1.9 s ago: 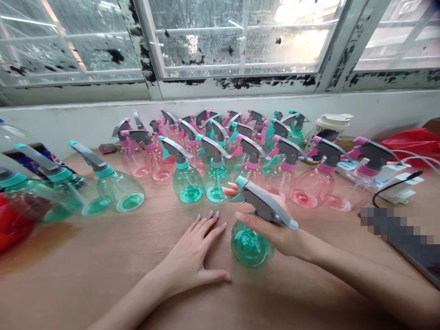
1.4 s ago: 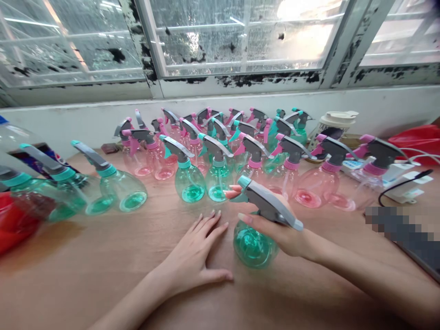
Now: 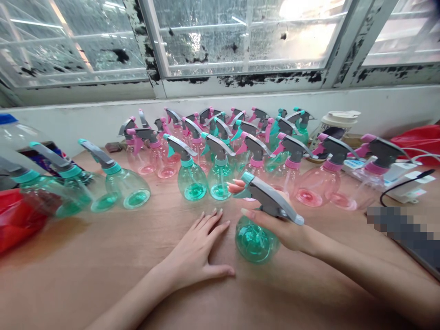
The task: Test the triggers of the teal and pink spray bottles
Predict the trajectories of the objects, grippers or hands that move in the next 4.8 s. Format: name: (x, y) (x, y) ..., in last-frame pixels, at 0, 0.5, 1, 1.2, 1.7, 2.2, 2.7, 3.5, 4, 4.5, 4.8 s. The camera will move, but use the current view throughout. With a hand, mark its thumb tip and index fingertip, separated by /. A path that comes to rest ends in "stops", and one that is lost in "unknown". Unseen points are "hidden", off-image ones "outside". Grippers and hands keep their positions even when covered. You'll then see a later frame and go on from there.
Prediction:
teal spray bottle with grey head: (260, 222) (263, 223) (262, 222) (262, 223) (263, 223) (263, 223) (264, 223) (264, 222) (265, 224) (262, 225) (221, 240)
right hand: (242, 211)/(231, 188) (246, 210)/(238, 199) (247, 210)/(235, 198) (248, 213)/(232, 193) (249, 212)/(234, 179) (250, 213)/(233, 189) (247, 211)/(240, 202) (247, 213)/(233, 191) (245, 211)/(244, 204) (240, 213)/(232, 193) (192, 231)/(192, 202)

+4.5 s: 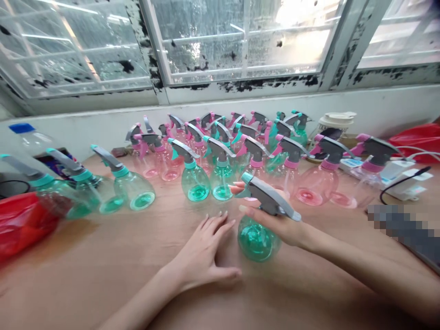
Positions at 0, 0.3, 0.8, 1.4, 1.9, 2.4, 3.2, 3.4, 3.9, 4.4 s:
teal spray bottle with grey head: (262, 221) (225, 235) (155, 229) (163, 183) (162, 178) stops
teal spray bottle with grey head: (194, 174) (194, 174) (194, 174) (194, 174) (192, 182) (210, 229) (283, 259) (277, 247) (265, 233) (265, 233)
left hand: (241, 278)/(237, 222) (234, 271)/(223, 218) (166, 239)/(155, 213) (169, 193)/(153, 181) (160, 202)/(149, 188) (216, 257)/(203, 216) (301, 313)/(280, 243) (275, 301)/(260, 237) (246, 278)/(241, 229) (243, 277)/(242, 228)
right hand: (242, 210)/(234, 192) (197, 226)/(197, 200) (139, 245)/(152, 193) (170, 154)/(189, 152) (177, 160)/(187, 156) (189, 209)/(199, 203) (271, 256)/(263, 230) (265, 239)/(256, 217) (243, 218)/(241, 208) (244, 217)/(239, 202)

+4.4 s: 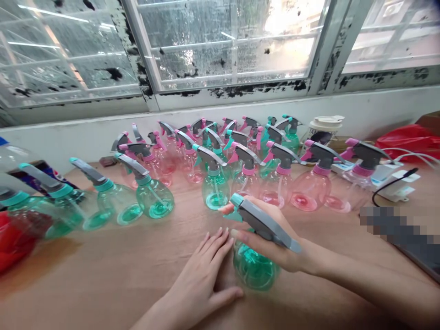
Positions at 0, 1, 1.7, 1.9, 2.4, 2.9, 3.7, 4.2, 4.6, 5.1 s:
left hand: (239, 296)/(237, 241) (238, 296)/(235, 242) (235, 286)/(231, 240) (236, 284)/(231, 241) (236, 281)/(231, 240) (236, 278)/(231, 243) (235, 275)/(233, 242) stops
right hand: (235, 235)/(229, 218) (235, 236)/(231, 226) (239, 234)/(228, 216) (239, 231)/(229, 214) (237, 233)/(230, 218) (238, 231)/(244, 231) (238, 233)/(232, 218) (238, 231)/(238, 226) (237, 230)/(233, 217) (237, 233)/(231, 217)

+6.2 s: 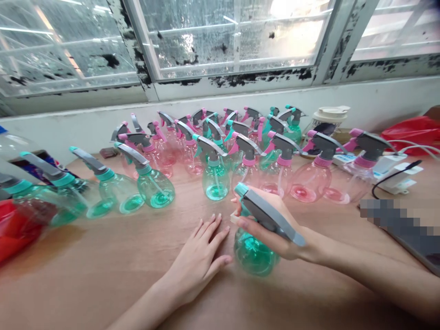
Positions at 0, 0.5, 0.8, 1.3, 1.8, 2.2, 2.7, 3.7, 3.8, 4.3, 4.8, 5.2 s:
teal spray bottle with grey head: (261, 234) (257, 234) (237, 241) (185, 235) (181, 188) (184, 181) (183, 176) stops
teal spray bottle with grey head: (215, 171) (215, 171) (215, 171) (215, 171) (215, 171) (212, 176) (216, 193) (276, 254) (276, 247) (267, 229) stops
left hand: (233, 259)/(231, 230) (241, 278)/(236, 234) (242, 274)/(229, 228) (194, 244)/(182, 219) (188, 194)/(172, 182) (190, 185)/(171, 171) (193, 220)/(181, 199) (295, 294)/(268, 226) (298, 297)/(270, 223) (236, 255)/(229, 215) (236, 252)/(232, 220) (235, 252)/(231, 221)
right hand: (235, 221)/(246, 221) (235, 227)/(229, 202) (209, 236)/(211, 205) (172, 264)/(175, 200) (207, 150)/(217, 143) (202, 152)/(213, 154) (210, 166)/(224, 173) (256, 262)/(241, 221) (256, 242)/(243, 217) (247, 216)/(238, 200) (245, 213)/(239, 206) (246, 214)/(243, 210)

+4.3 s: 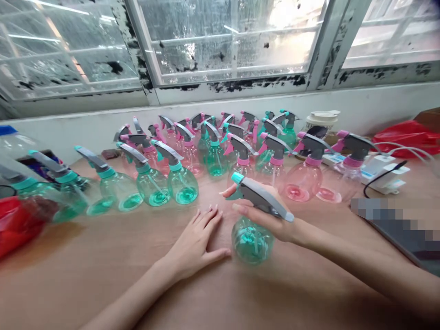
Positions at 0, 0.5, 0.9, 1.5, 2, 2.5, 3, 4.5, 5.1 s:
left hand: (230, 252)/(224, 214) (229, 249)/(227, 218) (228, 249)/(226, 220) (228, 250)/(226, 218) (217, 233)/(212, 209) unknown
right hand: (236, 210)/(228, 196) (234, 206)/(229, 201) (235, 208)/(233, 205) (237, 209)/(225, 194) (237, 210)/(226, 195) (237, 210)/(225, 196) (238, 205)/(240, 210) (237, 210)/(237, 214) (238, 211)/(222, 193)

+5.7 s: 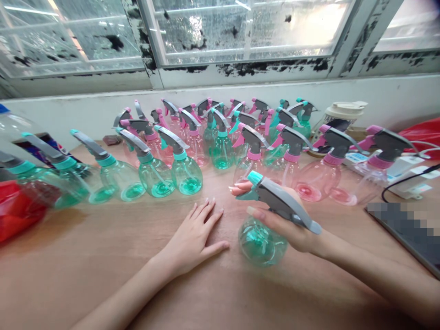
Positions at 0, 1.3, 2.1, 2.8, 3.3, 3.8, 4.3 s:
teal spray bottle with grey head: (269, 224) (271, 225) (271, 224) (272, 225) (271, 227) (236, 229) (220, 188)
left hand: (229, 246)/(224, 213) (228, 244)/(223, 211) (229, 244)/(225, 211) (228, 243)/(222, 209) (250, 277)/(240, 214) (248, 261)/(233, 217) (230, 216)/(216, 181)
right hand: (250, 212)/(233, 190) (249, 220)/(239, 194) (247, 213)/(242, 205) (248, 213)/(241, 199) (246, 217)/(238, 197) (211, 202)/(207, 203) (212, 198)/(222, 176)

